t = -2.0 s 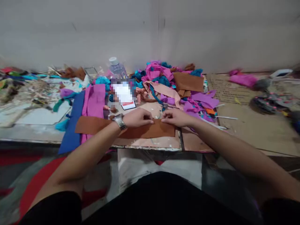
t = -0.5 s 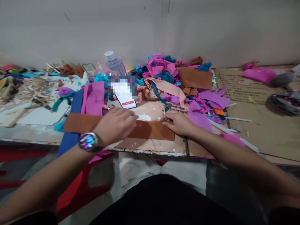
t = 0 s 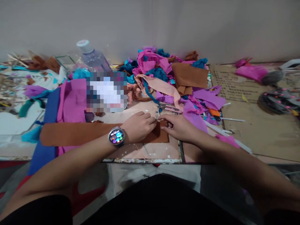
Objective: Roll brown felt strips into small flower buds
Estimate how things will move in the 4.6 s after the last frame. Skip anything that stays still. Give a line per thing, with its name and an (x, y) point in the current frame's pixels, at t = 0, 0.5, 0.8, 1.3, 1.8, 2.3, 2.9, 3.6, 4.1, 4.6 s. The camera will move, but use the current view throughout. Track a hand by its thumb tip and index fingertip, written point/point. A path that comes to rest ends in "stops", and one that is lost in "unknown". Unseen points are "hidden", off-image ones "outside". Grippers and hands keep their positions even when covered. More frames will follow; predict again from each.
left hand: (153, 127)/(154, 124) (153, 130)/(158, 124) (153, 132)/(159, 123) (153, 132)/(160, 122) (153, 132)/(158, 123) (153, 132)/(155, 124) (153, 132)/(159, 123) stops
right hand: (163, 128)/(157, 120) (163, 126)/(160, 122) (163, 127)/(160, 124) (162, 128)/(158, 128) stops

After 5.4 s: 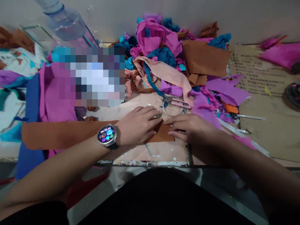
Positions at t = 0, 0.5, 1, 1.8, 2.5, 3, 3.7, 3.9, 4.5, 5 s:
left hand: (155, 131)/(162, 119) (156, 131)/(162, 118) (156, 131)/(162, 113) (155, 132)/(162, 118) (156, 132)/(163, 118) (158, 128)/(157, 128) (156, 128)/(160, 128) (159, 129)/(163, 123) (162, 123)/(159, 126) (164, 124)/(161, 126)
right hand: (170, 133)/(169, 133) (170, 132)/(175, 135) (169, 131)/(165, 129) (169, 132)/(173, 133) (170, 129)/(168, 128) (169, 126)/(167, 123) (171, 123)/(174, 129) (170, 124)/(174, 130) (168, 129)/(175, 134) (166, 129)/(169, 134)

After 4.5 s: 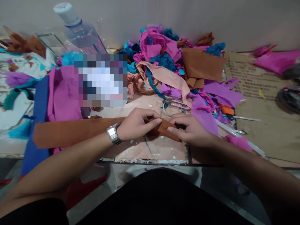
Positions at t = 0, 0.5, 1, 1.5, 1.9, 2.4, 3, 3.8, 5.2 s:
left hand: (162, 122)/(159, 125) (164, 123)/(161, 125) (164, 121)/(163, 123) (165, 124)/(163, 126) (165, 125)/(163, 127) (159, 126)/(150, 125) (166, 126)/(163, 127) (164, 124)/(160, 127) (165, 122)/(161, 126)
right hand: (168, 127)/(174, 133) (166, 128)/(168, 133) (166, 128)/(169, 132) (164, 129)/(169, 133) (164, 129)/(165, 132) (170, 118)/(174, 122) (164, 126)/(169, 128) (168, 124)/(170, 127) (168, 123)/(166, 121)

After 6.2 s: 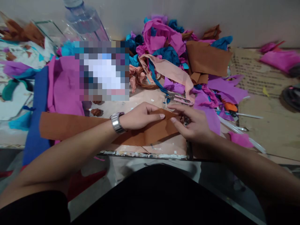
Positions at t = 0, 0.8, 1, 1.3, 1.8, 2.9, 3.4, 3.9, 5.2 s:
left hand: (168, 117)/(164, 124) (169, 120)/(164, 126) (169, 120)/(158, 126) (169, 116)/(159, 125) (168, 117)/(164, 125) (168, 116)/(156, 124) (169, 120)/(161, 126) (168, 118)/(161, 125) (163, 126)/(161, 128)
right hand: (173, 119)/(167, 109) (170, 117)/(165, 116) (170, 116)/(168, 117) (170, 118)/(168, 117) (171, 119)/(166, 116) (177, 115)/(172, 121) (168, 123)/(170, 129) (169, 123)/(171, 128) (138, 95)/(130, 96)

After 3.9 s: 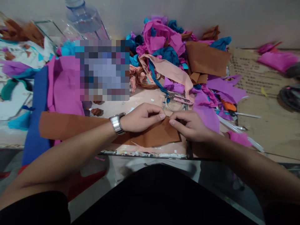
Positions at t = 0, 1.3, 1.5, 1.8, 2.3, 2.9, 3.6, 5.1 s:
long brown felt strip: (106, 121) (102, 122) stops
left hand: (168, 117)/(161, 124) (164, 125)/(161, 127) (164, 124)/(160, 126) (165, 119)/(158, 123) (165, 119)/(162, 123) (165, 116)/(159, 122) (165, 117)/(157, 124) (165, 120)/(162, 120)
right hand: (169, 122)/(172, 127) (139, 95)/(130, 96) (132, 93)/(127, 95) (147, 91)/(145, 94) (164, 125)/(168, 127) (165, 124)/(170, 127) (164, 124)/(167, 127) (167, 122)/(170, 126)

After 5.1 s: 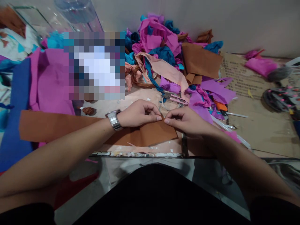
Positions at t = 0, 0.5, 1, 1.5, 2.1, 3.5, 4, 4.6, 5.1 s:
long brown felt strip: (95, 122) (95, 122) (95, 121) (95, 122) (97, 121) (124, 109) (125, 106) (128, 102) (124, 104)
left hand: (162, 119)/(159, 119) (162, 119)/(159, 119) (162, 118)/(160, 119) (163, 119)/(159, 123) (164, 115)/(159, 118) (124, 110)/(126, 105) (140, 107)/(142, 97) (140, 119)/(128, 117) (143, 110)/(132, 109)
right hand: (164, 122)/(166, 125) (165, 121)/(167, 125) (166, 121)/(167, 125) (163, 122)/(166, 127) (166, 118)/(167, 123) (191, 89)/(191, 94) (184, 96)/(183, 101) (187, 91)/(187, 97) (179, 103)/(179, 108)

